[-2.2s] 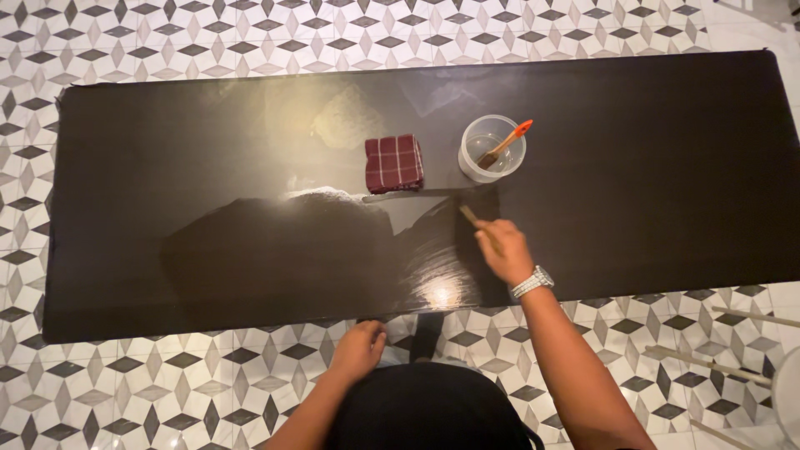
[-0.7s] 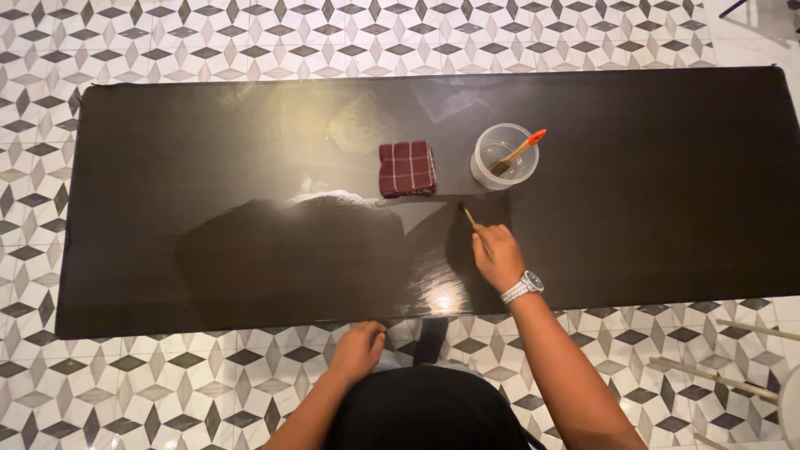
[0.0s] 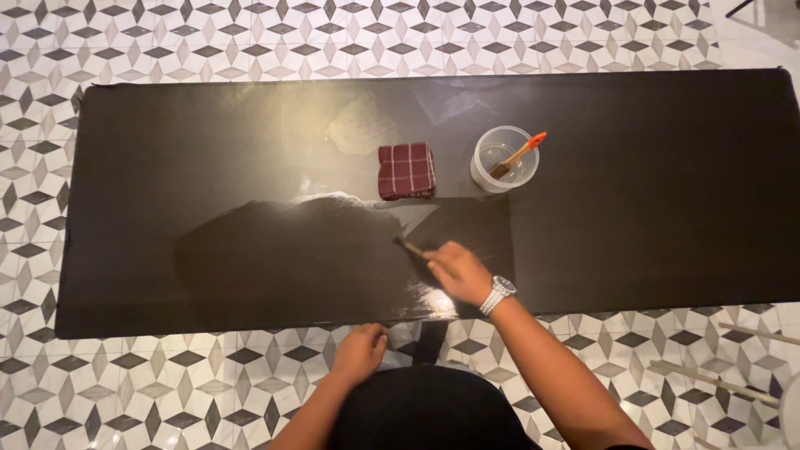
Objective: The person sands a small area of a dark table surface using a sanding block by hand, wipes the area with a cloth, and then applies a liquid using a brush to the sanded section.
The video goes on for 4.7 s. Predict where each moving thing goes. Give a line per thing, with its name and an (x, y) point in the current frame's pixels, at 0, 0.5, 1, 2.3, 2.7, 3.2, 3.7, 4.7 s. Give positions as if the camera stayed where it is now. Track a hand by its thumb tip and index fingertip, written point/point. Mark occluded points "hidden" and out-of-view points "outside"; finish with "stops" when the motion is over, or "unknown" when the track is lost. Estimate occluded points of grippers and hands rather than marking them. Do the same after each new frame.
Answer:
wooden-handled paintbrush with black bristles: (422, 254) (453, 228) (451, 235) (429, 238) (417, 236) (398, 238) (420, 228) (412, 272)
left hand: (384, 338)/(383, 334) (383, 339)/(381, 336) (378, 336)/(376, 333) (335, 334)/(335, 331) stops
right hand: (433, 268)/(427, 257) (453, 238)/(451, 227) (455, 245)/(452, 236) (434, 250)/(431, 239) (422, 245)/(419, 236) (403, 247)/(399, 238) (421, 235)/(420, 228) (418, 277)/(415, 269)

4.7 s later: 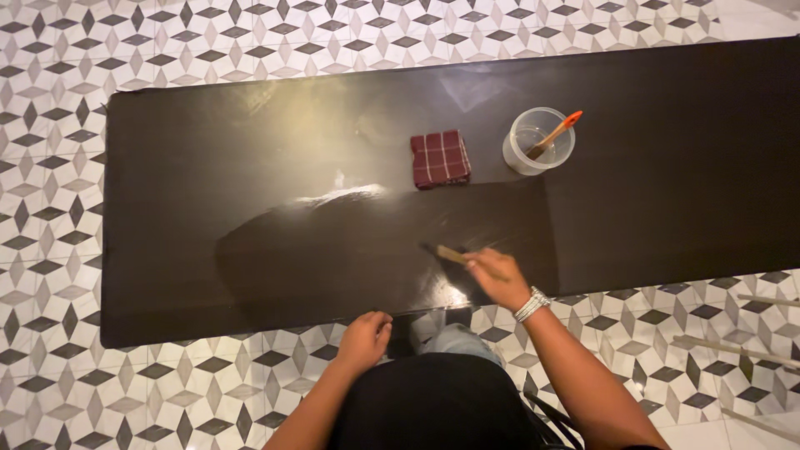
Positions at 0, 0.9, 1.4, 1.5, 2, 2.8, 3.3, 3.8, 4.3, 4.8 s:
wooden-handled paintbrush with black bristles: (464, 259) (573, 221) (544, 209) (536, 210) (492, 217) (425, 228) (421, 250) (447, 319) (445, 204) (463, 208)
left hand: (389, 325)/(388, 322) (438, 317)/(446, 307) (450, 326)/(457, 315) (451, 326)/(456, 315) (440, 334)/(446, 322) (414, 347)/(418, 332) (407, 349)/(411, 338) (399, 349)/(402, 337) (416, 348)/(417, 341) (421, 340)/(420, 335)
right hand: (471, 263)/(466, 256) (581, 232)/(574, 224) (547, 233)/(542, 219) (539, 234)/(534, 220) (499, 239)/(491, 223) (433, 249)/(423, 235) (433, 270)/(421, 258) (460, 335)/(446, 327) (457, 210)/(449, 203) (471, 213)/(465, 210)

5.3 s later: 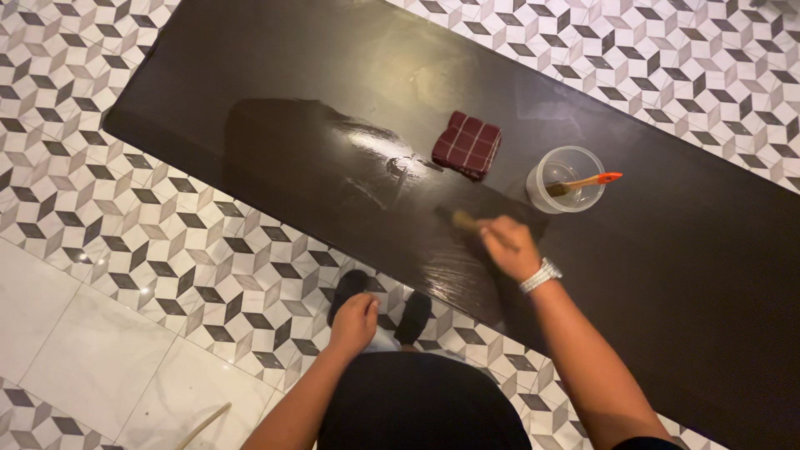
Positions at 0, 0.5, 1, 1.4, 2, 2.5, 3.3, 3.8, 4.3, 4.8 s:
wooden-handled paintbrush with black bristles: (476, 225) (480, 239) (490, 242) (499, 259) (534, 244) (548, 248) (549, 276) (529, 295) (559, 278) (522, 277)
left hand: (375, 303)/(375, 302) (381, 304)/(380, 304) (380, 298)/(381, 299) (385, 299)/(384, 301) (381, 306)/(388, 302) (384, 308)/(389, 302) (394, 308)/(391, 305) (398, 307)/(396, 305) (390, 310)/(387, 307) (380, 307)/(378, 305)
right hand: (484, 232)/(478, 224) (485, 253)/(478, 245) (494, 260)/(488, 251) (502, 275)/(496, 267) (538, 251)/(535, 242) (554, 248)/(552, 241) (546, 283)/(541, 278) (529, 306)/(522, 301) (559, 289)/(554, 280) (525, 287)/(519, 280)

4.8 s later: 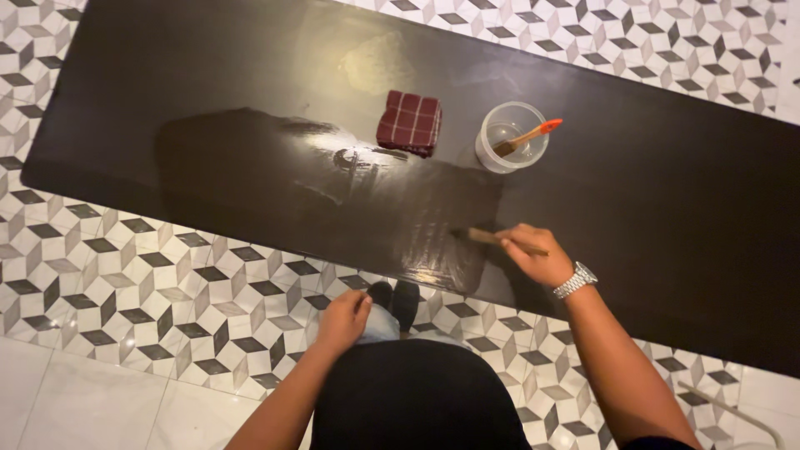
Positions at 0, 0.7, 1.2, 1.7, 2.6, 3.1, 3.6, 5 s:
wooden-handled paintbrush with black bristles: (498, 240) (413, 245) (364, 262) (413, 251) (495, 265) (529, 255) (510, 239) (483, 229)
left hand: (369, 299)/(366, 298) (365, 296)/(363, 297) (350, 302)/(348, 302) (350, 299)/(348, 298) (382, 291)/(379, 291) (388, 294)/(386, 292) (389, 299)/(386, 297) (408, 317)/(398, 316)
right hand: (503, 249)/(496, 244) (418, 259)/(411, 250) (374, 268)/(365, 259) (420, 265)/(409, 257) (500, 269)/(494, 266) (532, 264)/(526, 258) (513, 247)/(509, 240) (484, 235)/(480, 228)

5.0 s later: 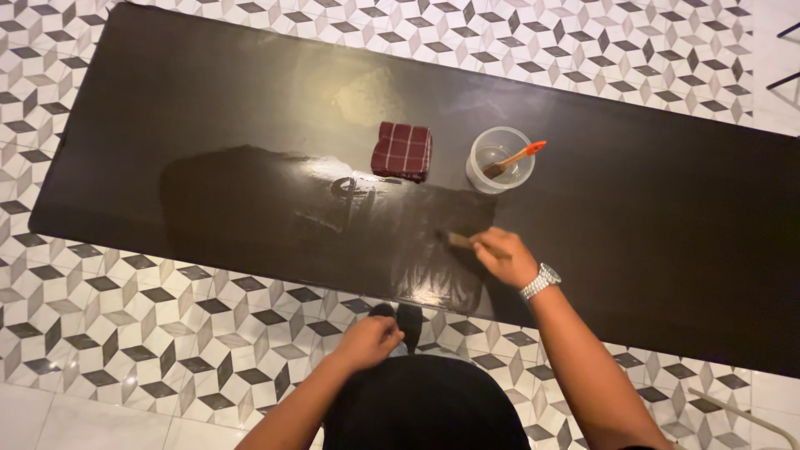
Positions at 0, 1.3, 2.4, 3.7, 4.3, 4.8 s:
wooden-handled paintbrush with black bristles: (472, 245) (379, 225) (494, 245) (426, 229) (456, 280) (492, 277)
left hand: (403, 336)/(393, 335) (358, 312)/(353, 313) (382, 295)/(377, 295) (330, 307)/(327, 307) (330, 289)/(328, 289) (363, 299)/(361, 298)
right hand: (474, 251)/(470, 244) (388, 228)/(378, 218) (498, 253)/(491, 246) (427, 239)/(421, 232) (463, 277)/(454, 275) (496, 281)/(489, 276)

